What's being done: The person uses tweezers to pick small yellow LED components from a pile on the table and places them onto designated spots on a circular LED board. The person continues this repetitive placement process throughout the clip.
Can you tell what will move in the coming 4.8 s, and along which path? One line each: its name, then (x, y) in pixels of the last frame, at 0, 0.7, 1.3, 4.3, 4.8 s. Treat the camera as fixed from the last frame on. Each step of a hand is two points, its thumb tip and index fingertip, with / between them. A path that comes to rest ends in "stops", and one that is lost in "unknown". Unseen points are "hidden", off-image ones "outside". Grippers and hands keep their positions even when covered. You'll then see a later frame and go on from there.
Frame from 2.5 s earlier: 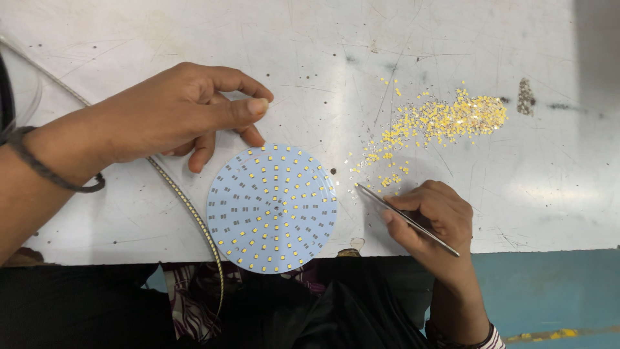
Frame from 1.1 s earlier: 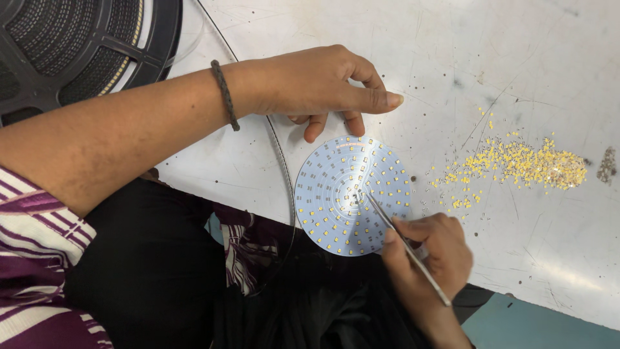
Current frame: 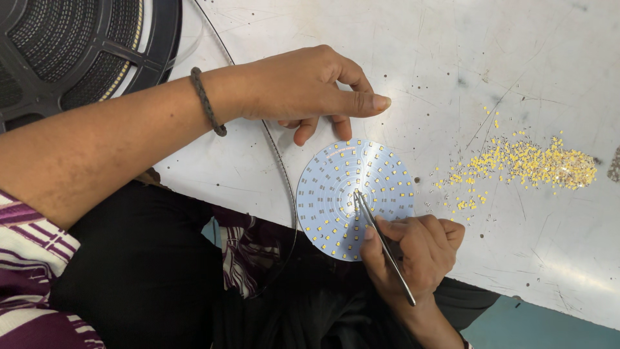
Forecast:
metal tweezers: (386, 248) (387, 249) (386, 249) hidden outside
left hand: (385, 107)/(360, 115) (385, 110)/(363, 115) (385, 109)/(360, 114) (492, 40)/(455, 51) (509, 42)/(464, 50)

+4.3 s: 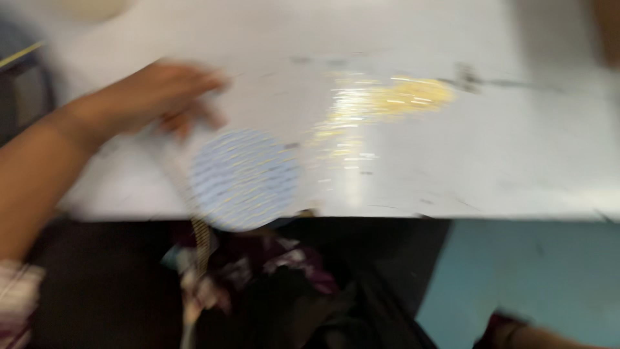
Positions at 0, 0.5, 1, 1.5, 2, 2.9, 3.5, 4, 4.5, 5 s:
metal tweezers: hidden (378, 201) (311, 176) (314, 200) (365, 189) (385, 192) (337, 160) (332, 170) (328, 195) (382, 109)
pile of small yellow LEDs: (392, 100) (392, 100) (392, 100) (392, 100) (392, 100) (392, 100) (360, 122) (345, 120) (296, 123) (309, 116)
left hand: (206, 84)/(209, 99) (130, 97)/(175, 103) (79, 137)/(123, 134) (87, 141)/(127, 155) (68, 134)/(125, 147) (124, 140)/(147, 144) (107, 134)/(139, 157) (112, 145)/(143, 156) (112, 141)/(150, 157) (135, 139)/(158, 152)

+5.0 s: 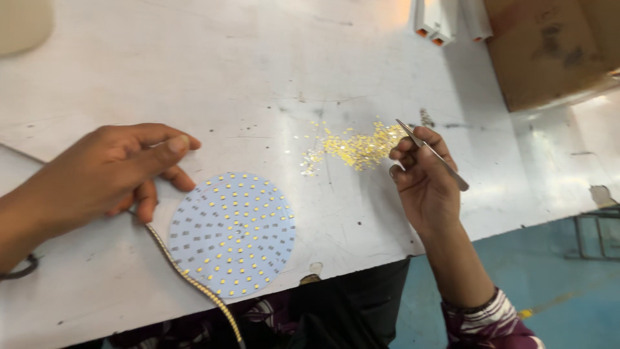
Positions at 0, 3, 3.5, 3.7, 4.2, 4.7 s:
metal tweezers: (432, 155) hidden hidden hidden (414, 181) (371, 205)
black carrier tape strip with yellow LEDs: (165, 250) outside outside outside hidden hidden
pile of small yellow LEDs: (366, 148) (336, 148) stops
left hand: (187, 142)/(191, 154) outside unknown

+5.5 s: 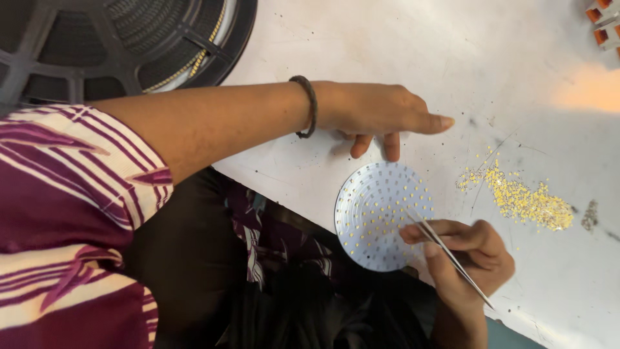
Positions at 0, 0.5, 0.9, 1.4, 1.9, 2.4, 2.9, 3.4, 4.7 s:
metal tweezers: (449, 258) (401, 224) (397, 223) (397, 226) (459, 241) (503, 318) (512, 311) (567, 284) (540, 329)
round pale blue LED board: (385, 216) (465, 202) stops
left hand: (444, 125)/(416, 127) (439, 133)/(407, 140) (440, 136)/(403, 151) (440, 140)/(401, 153) (439, 138)/(400, 147) (442, 133)/(408, 138) (465, 112)/(437, 123) (475, 115)/(464, 96) (471, 175)/(479, 139)
right hand: (432, 239)/(446, 248) (381, 216)/(395, 210) (377, 218)/(389, 206) (376, 216)/(389, 211) (437, 224)/(448, 226) (517, 328)/(498, 328) (529, 318)/(509, 310) (582, 279)/(562, 291) (523, 311)/(520, 304)

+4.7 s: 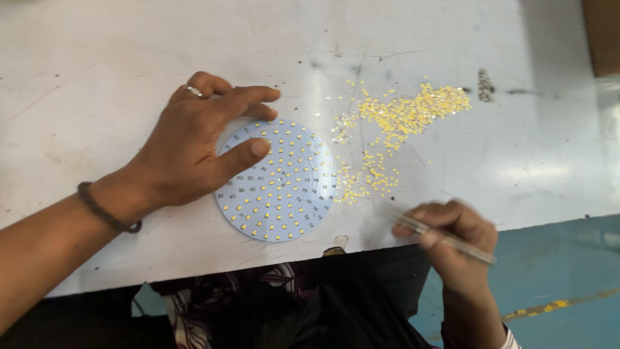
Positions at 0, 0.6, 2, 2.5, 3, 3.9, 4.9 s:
metal tweezers: (444, 237) (397, 245) (353, 248) (379, 260) (391, 236) (383, 235) (375, 265)
left hand: (269, 150)/(274, 95) (266, 165)/(276, 116) (261, 170)/(266, 124) (258, 164)/(265, 118) (254, 163)/(263, 117) (252, 162)/(260, 118) (246, 161)/(255, 116)
right hand: (423, 229)/(421, 221) (375, 238)/(383, 230) (336, 242)/(342, 232) (363, 258)/(360, 252) (373, 221)/(381, 217) (364, 225)/(373, 216) (353, 248)/(364, 243)

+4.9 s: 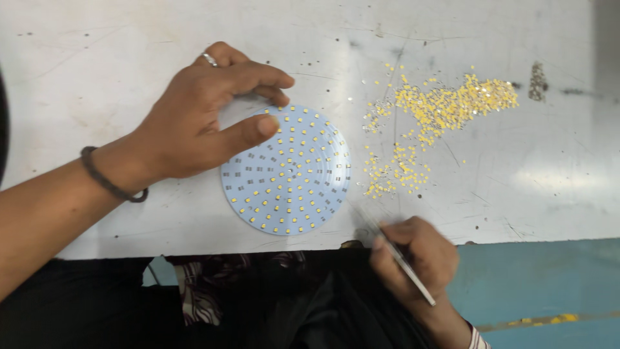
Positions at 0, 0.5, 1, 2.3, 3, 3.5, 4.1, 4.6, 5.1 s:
metal tweezers: (397, 256) (409, 244) (408, 245) (410, 244) (398, 245) (377, 251) (400, 227) (401, 228) (391, 238)
right hand: (375, 237)/(388, 232) (390, 227)/(406, 227) (389, 230)/(404, 229) (390, 224)/(405, 226) (374, 231)/(389, 227) (355, 240)/(369, 234) (378, 221)/(388, 209) (379, 221)/(387, 211) (366, 232)/(378, 223)

